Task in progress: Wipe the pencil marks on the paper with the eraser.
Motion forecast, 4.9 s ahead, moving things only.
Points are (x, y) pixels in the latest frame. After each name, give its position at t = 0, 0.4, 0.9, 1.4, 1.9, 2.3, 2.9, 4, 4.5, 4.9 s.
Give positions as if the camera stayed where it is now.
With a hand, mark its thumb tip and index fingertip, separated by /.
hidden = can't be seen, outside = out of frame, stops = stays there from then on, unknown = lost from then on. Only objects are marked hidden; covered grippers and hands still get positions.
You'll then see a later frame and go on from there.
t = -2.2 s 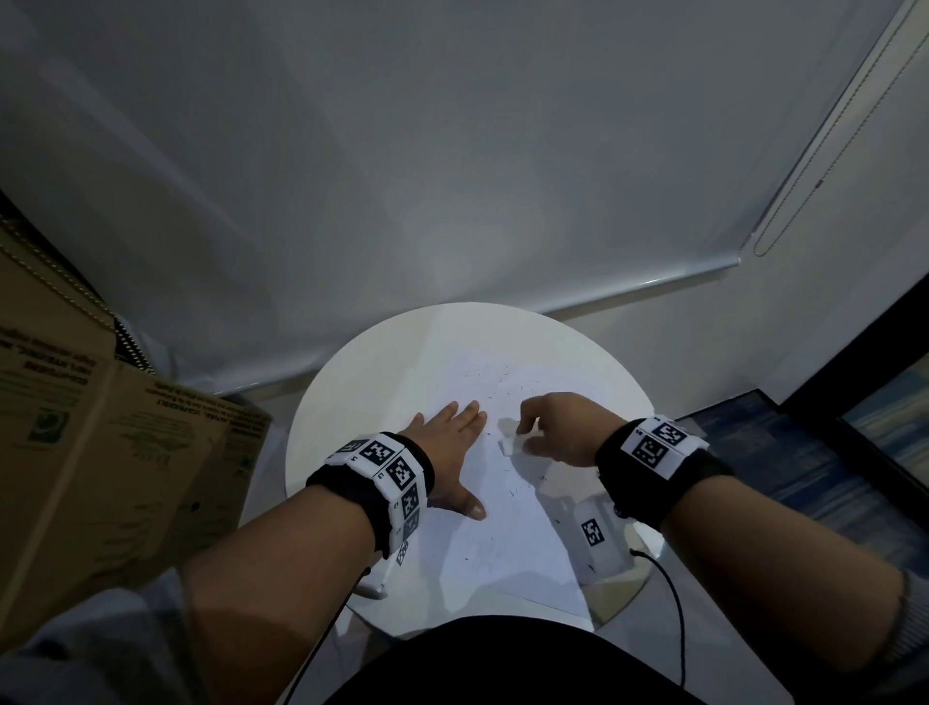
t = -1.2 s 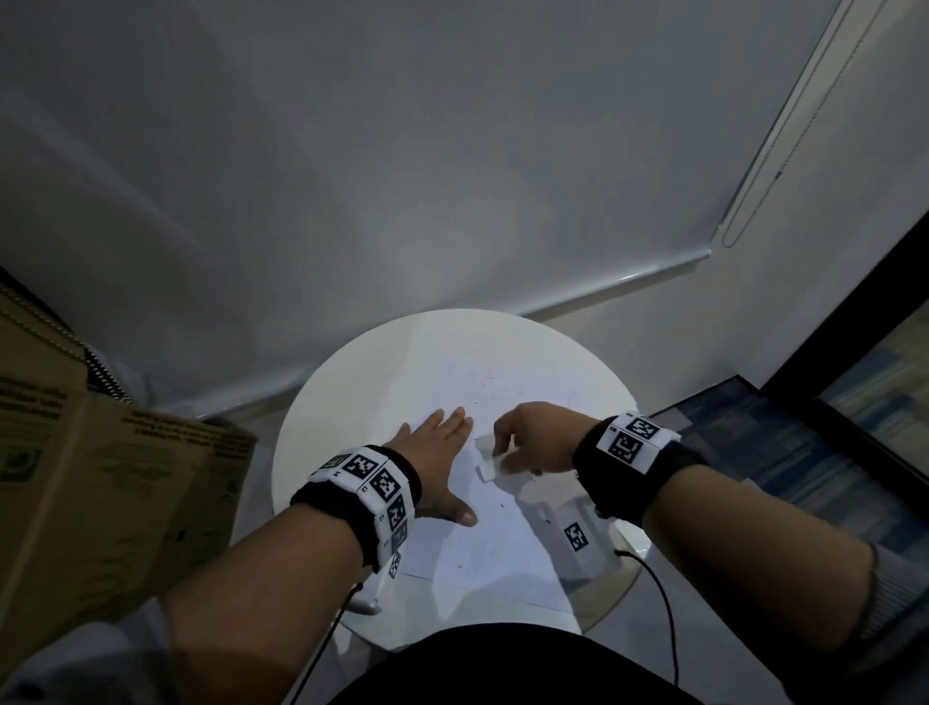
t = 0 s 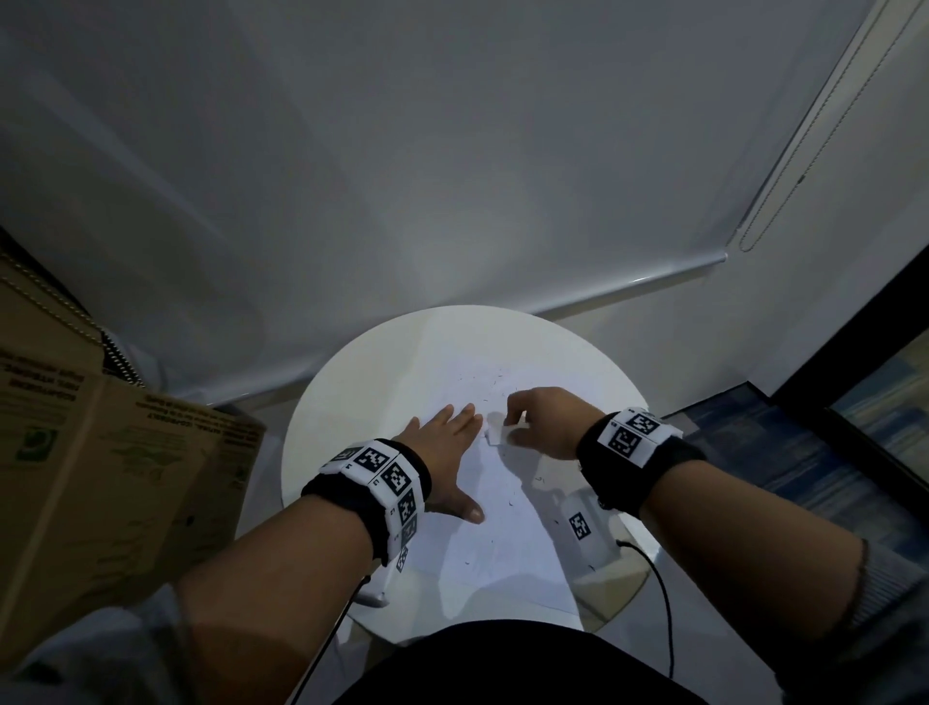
small white eraser: (501, 435) (503, 431) (498, 475) (505, 481) (516, 434) (536, 453) (501, 429) (496, 428) (486, 441) (481, 437)
right hand: (508, 433)/(507, 425) (512, 428)/(512, 421) (506, 474)/(504, 466) (515, 474)/(513, 467) (521, 430)/(521, 422) (544, 451)/(544, 441) (510, 435)/(512, 428) (504, 430)/(499, 420) (495, 435)/(490, 428) (492, 429)/(486, 421)

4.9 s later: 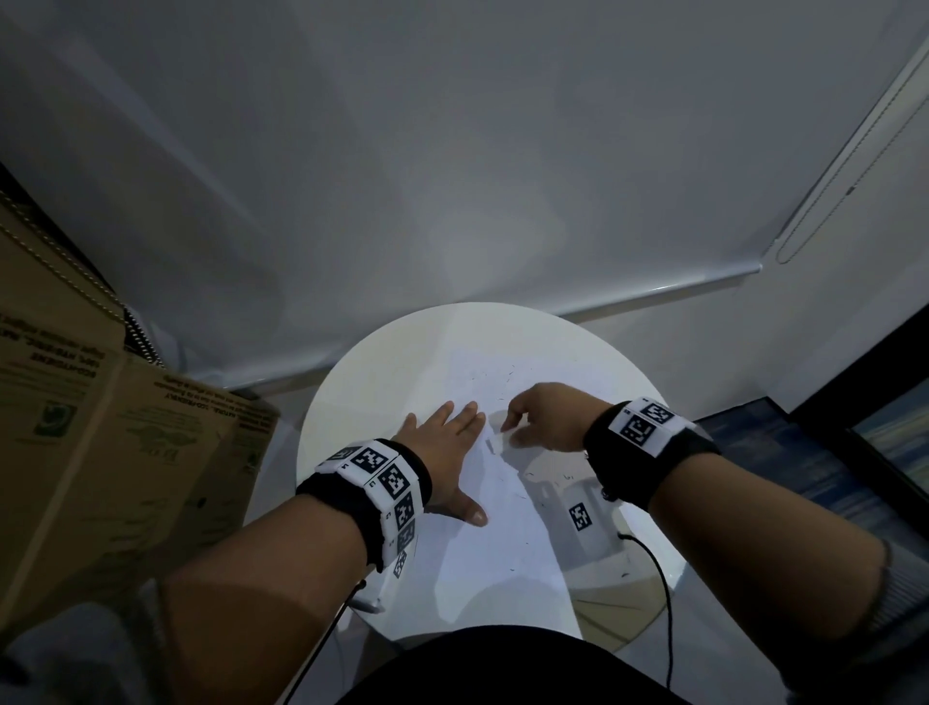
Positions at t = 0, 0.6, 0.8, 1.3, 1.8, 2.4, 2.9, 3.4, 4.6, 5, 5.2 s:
small white eraser: (501, 440) (503, 459) (504, 435) (509, 451) (511, 468) (514, 486) (514, 451) (507, 436) (515, 432) (513, 427) (510, 411)
right hand: (513, 432)/(506, 424) (513, 457)/(510, 450) (513, 435)/(508, 423) (520, 451)/(510, 441) (520, 461)/(511, 452) (524, 479)/(516, 469) (524, 447)/(513, 436) (518, 437)/(514, 427) (529, 434)/(522, 426) (525, 427)/(516, 420) (523, 414)/(515, 406)

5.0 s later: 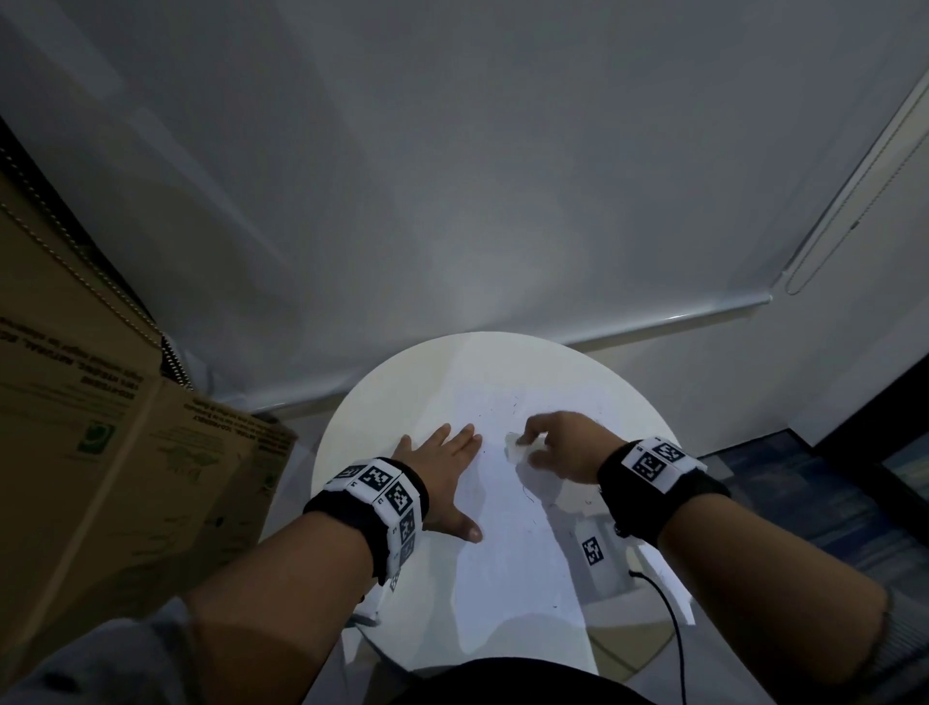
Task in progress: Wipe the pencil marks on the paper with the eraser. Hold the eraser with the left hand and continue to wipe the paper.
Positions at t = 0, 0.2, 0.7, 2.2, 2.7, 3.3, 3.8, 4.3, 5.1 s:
small white eraser: (520, 454) (517, 438) (508, 445) (531, 500) (523, 450) (505, 486) (518, 457) (525, 476) (484, 459)
left hand: (479, 534)/(478, 433) (478, 535)/(479, 432) (477, 534)/(478, 431) (478, 536)/(478, 431) (478, 534)/(478, 432) (477, 536)/(478, 432) (478, 534)/(478, 430) (497, 486)/(494, 429) (474, 454)/(485, 448)
right hand: (531, 454)/(523, 447) (529, 441)/(522, 433) (521, 448)/(512, 439) (542, 497)/(535, 491) (532, 449)/(528, 444) (515, 483)/(511, 479) (529, 453)/(525, 445) (537, 478)/(549, 471) (546, 539)/(529, 444)

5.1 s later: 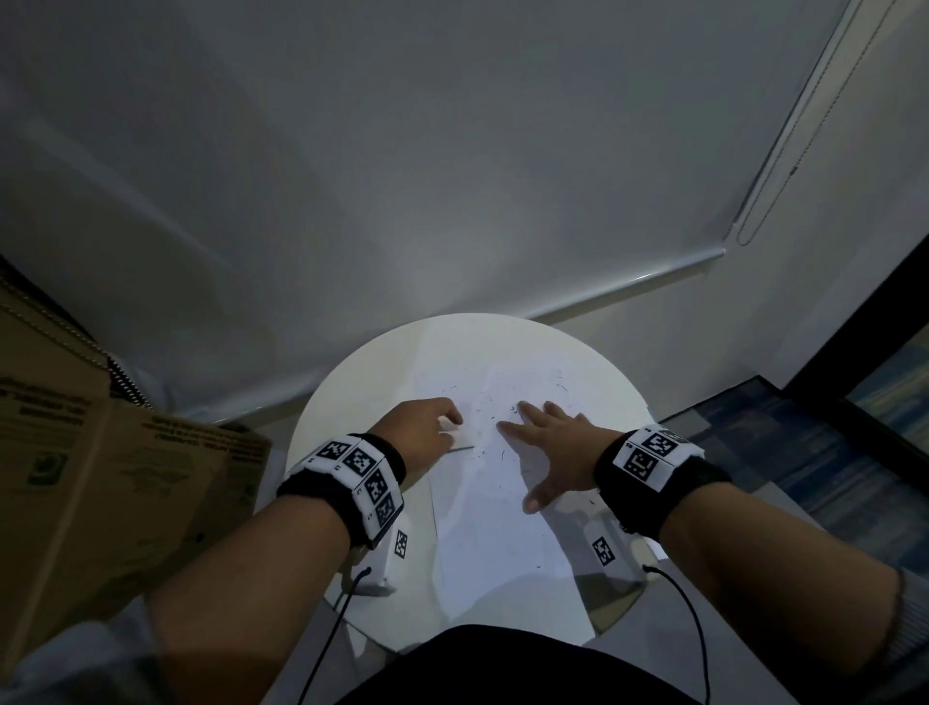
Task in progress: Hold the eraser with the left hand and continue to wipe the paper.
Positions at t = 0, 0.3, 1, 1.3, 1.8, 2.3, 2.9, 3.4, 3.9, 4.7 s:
small white eraser: (457, 439) (464, 436) (474, 446) (476, 458) (482, 457) (484, 444) (493, 473) (477, 418) (494, 452) (463, 456)
left hand: (446, 435)/(457, 428) (465, 432)/(464, 424) (473, 441)/(468, 435) (476, 448)/(471, 443) (481, 446)/(473, 445) (481, 432)/(478, 432) (495, 460)/(488, 458) (474, 406)/(468, 407) (491, 438)/(484, 436) (459, 442)/(454, 440)

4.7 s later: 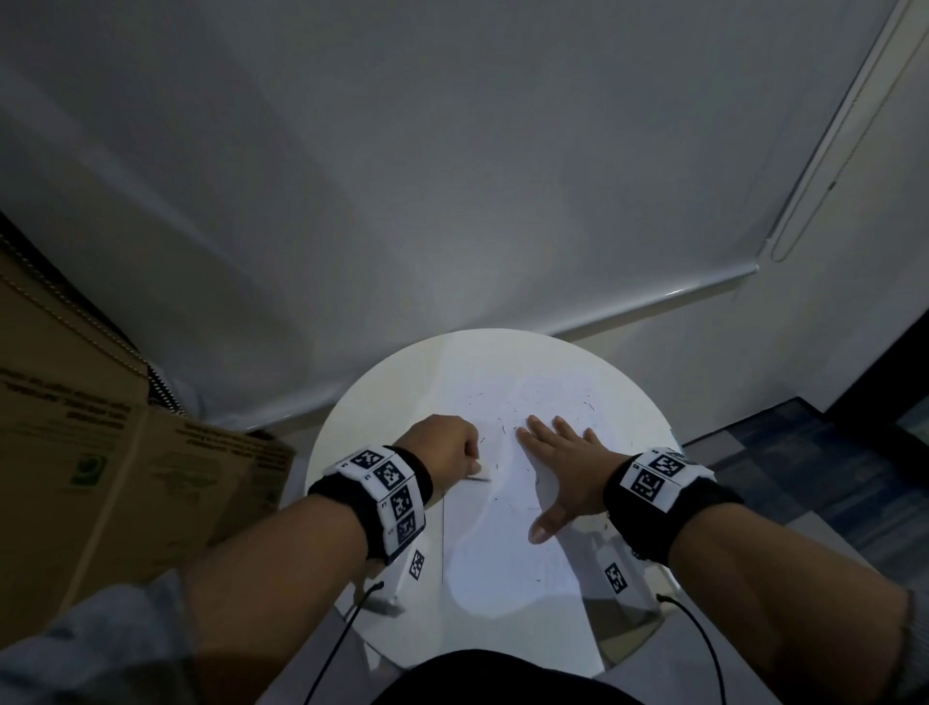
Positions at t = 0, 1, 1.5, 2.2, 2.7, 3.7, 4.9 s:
small white eraser: (479, 472) (502, 462) (467, 441) (458, 440) (463, 453) (466, 465) (451, 448)
left hand: (475, 458)/(470, 456) (496, 448)/(487, 447) (463, 433)/(456, 432) (454, 432)/(447, 432) (459, 439)/(454, 437) (461, 449)/(457, 451) (444, 434)/(442, 437)
right hand: (530, 538)/(519, 426) (530, 537)/(519, 424) (528, 536)/(506, 432) (526, 535)/(501, 439) (510, 511)/(487, 415) (515, 530)/(492, 425) (515, 530)/(483, 434)

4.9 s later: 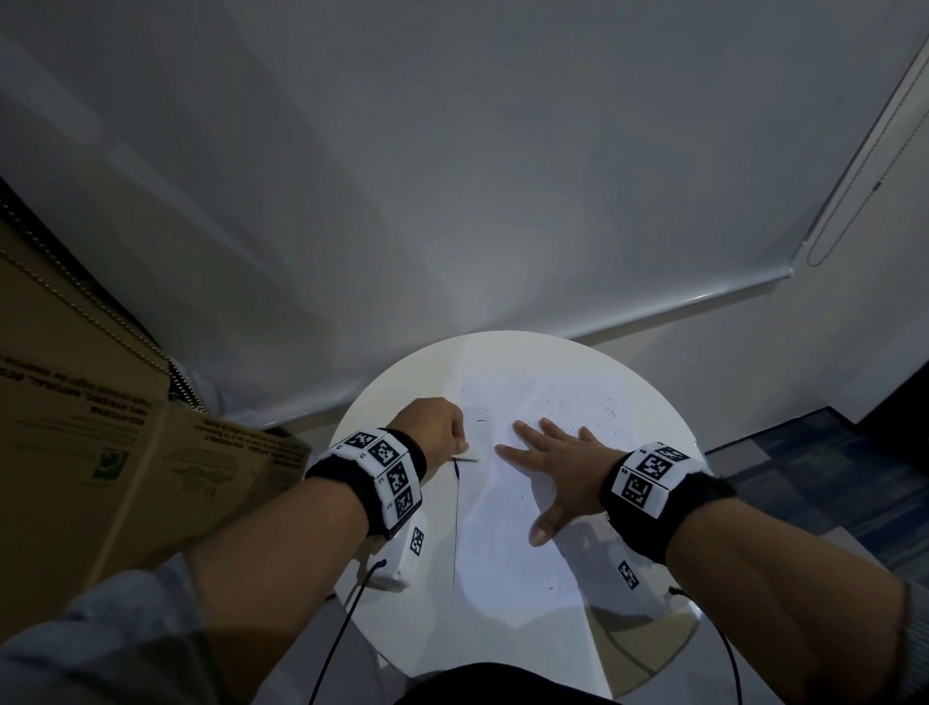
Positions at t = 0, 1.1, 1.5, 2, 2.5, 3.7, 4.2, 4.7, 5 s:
small white eraser: (466, 454) (491, 449) (511, 457) (494, 456) (494, 418) (485, 438) (485, 431) (498, 446) (504, 439)
left hand: (459, 439)/(457, 441) (490, 443)/(483, 443) (473, 474)/(478, 412) (475, 495)/(478, 411) (476, 494)/(475, 408) (476, 495)/(470, 404) (475, 498)/(470, 404) (479, 497)/(477, 412) (481, 517)/(479, 421)
right hand: (530, 541)/(499, 441) (499, 486)/(505, 432) (523, 453)/(533, 448) (509, 450)/(506, 447) (502, 420)/(508, 423) (496, 433)/(500, 436) (496, 426)/(499, 428) (512, 441)/(514, 441) (515, 431)/(513, 426)

